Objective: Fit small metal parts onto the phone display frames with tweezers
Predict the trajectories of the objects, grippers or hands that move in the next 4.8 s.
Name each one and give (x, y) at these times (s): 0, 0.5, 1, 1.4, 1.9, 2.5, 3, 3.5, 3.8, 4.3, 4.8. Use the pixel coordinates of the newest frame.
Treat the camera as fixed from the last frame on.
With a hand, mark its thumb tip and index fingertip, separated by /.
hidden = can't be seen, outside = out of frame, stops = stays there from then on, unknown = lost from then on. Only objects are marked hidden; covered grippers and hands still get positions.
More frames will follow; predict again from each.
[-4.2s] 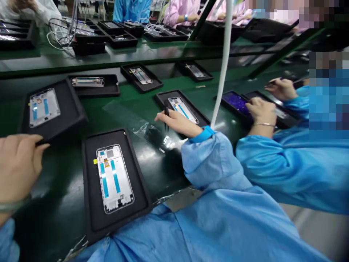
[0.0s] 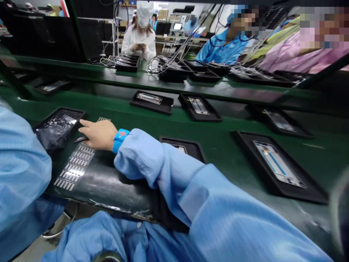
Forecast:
black tweezers: (82, 139) (196, 131) (210, 150) (198, 142) (190, 139) (189, 141) (191, 148) (202, 143) (201, 140) (193, 138) (191, 138)
right hand: (80, 139)/(82, 133) (202, 111)/(186, 130) (199, 147)/(199, 147) (187, 143)/(189, 142) (179, 141)/(182, 141) (178, 143)/(180, 142) (181, 149)/(180, 148) (187, 141)/(188, 143) (187, 139)/(188, 139) (182, 140)/(181, 136) (181, 142)/(181, 140)

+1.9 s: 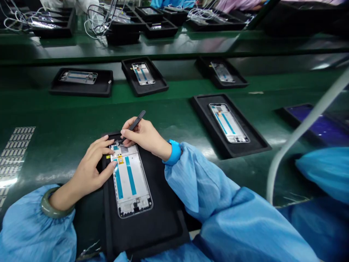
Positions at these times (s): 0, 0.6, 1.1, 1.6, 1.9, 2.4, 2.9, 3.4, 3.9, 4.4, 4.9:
black tweezers: (133, 125) (132, 127) (133, 137) (143, 127) (141, 124) (134, 123) (132, 125) (132, 126) (136, 124) (129, 134) (124, 136)
left hand: (113, 161)/(115, 154) (112, 162)/(116, 154) (112, 161)/(115, 153) (113, 161)/(119, 148) (114, 161)/(121, 148) (114, 161)/(121, 149) (114, 161)/(121, 148) stops
right hand: (121, 132)/(124, 130) (120, 134)/(124, 132) (122, 142)/(122, 141) (126, 131)/(131, 131) (124, 129)/(129, 126) (122, 130)/(123, 123) (121, 133)/(123, 129) (120, 134)/(122, 131) (121, 130)/(125, 127) (119, 137)/(120, 136) (118, 139)/(117, 138)

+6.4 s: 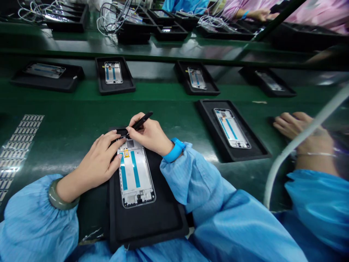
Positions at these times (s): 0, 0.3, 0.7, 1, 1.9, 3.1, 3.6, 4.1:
black tweezers: (139, 124) (132, 128) (150, 121) (151, 124) (160, 104) (201, 182) (188, 163) hidden
black tray with phone frame: (145, 186) (145, 186) (145, 186) (143, 182) (129, 78) stops
black tray with phone frame: (115, 75) (115, 75) (115, 75) (108, 72) (92, 71) (138, 177) stops
clear strip of small metal parts: (15, 151) (15, 151) (15, 151) (15, 151) (15, 151) (34, 164) outside (60, 142)
left hand: (120, 155)/(125, 141) (120, 154)/(125, 141) (115, 135)/(114, 123) (104, 95)/(105, 90) (81, 91)/(80, 86) (42, 223)/(25, 196) outside/(9, 187) (104, 135)/(109, 132)
right hand: (130, 129)/(131, 127) (127, 130)/(127, 130) (145, 122)/(146, 120) (146, 128)/(144, 123) (151, 103)/(152, 111) (184, 181)/(190, 196) (172, 163)/(169, 163) (118, 146)/(112, 121)

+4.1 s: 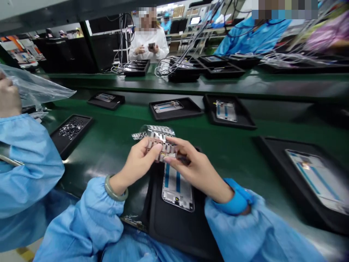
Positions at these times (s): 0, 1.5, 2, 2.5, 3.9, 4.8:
black tweezers: hidden hidden (185, 148) (183, 157) hidden (190, 153)
clear strip of small metal parts: (155, 138) (137, 145) (141, 144) (161, 157) (167, 152) (171, 166)
left hand: (160, 146)/(161, 146) (161, 154)/(160, 142) (160, 155)/(159, 142) (162, 164)/(171, 150) (152, 150)/(143, 129) (161, 155)/(159, 148)

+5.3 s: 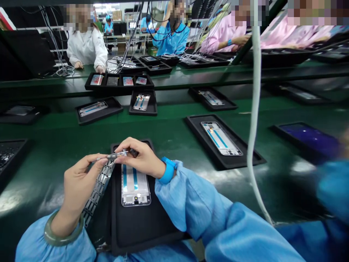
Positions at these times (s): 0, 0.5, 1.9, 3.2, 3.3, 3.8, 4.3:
black tweezers: (131, 152) (132, 152) (130, 169) (118, 135) (119, 134) (168, 163) (220, 193)
clear strip of small metal parts: (103, 178) (104, 173) (98, 169) (109, 161) (110, 161) (133, 121) (174, 147)
left hand: (105, 159)/(103, 156) (104, 160)/(101, 159) (107, 159)/(107, 158) (110, 164)/(110, 153) (110, 164)/(109, 153) (109, 161)/(96, 141) (116, 166)/(117, 153)
right hand: (115, 162)/(116, 153) (114, 159)/(117, 158) (114, 165)/(108, 151) (108, 143)/(108, 151) (110, 139)/(110, 148) (165, 116)/(167, 121) (201, 185)/(202, 202)

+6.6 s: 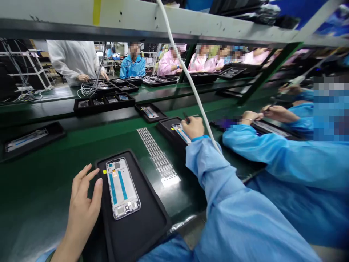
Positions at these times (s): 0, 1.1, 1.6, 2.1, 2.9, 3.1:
black tweezers: (187, 119) hidden hidden hidden (186, 167) (184, 164)
left hand: (100, 182)/(99, 171) (91, 174)/(92, 165) (89, 175)/(91, 167) (90, 179)/(94, 171) (164, 192)/(165, 176) (171, 192)/(175, 178)

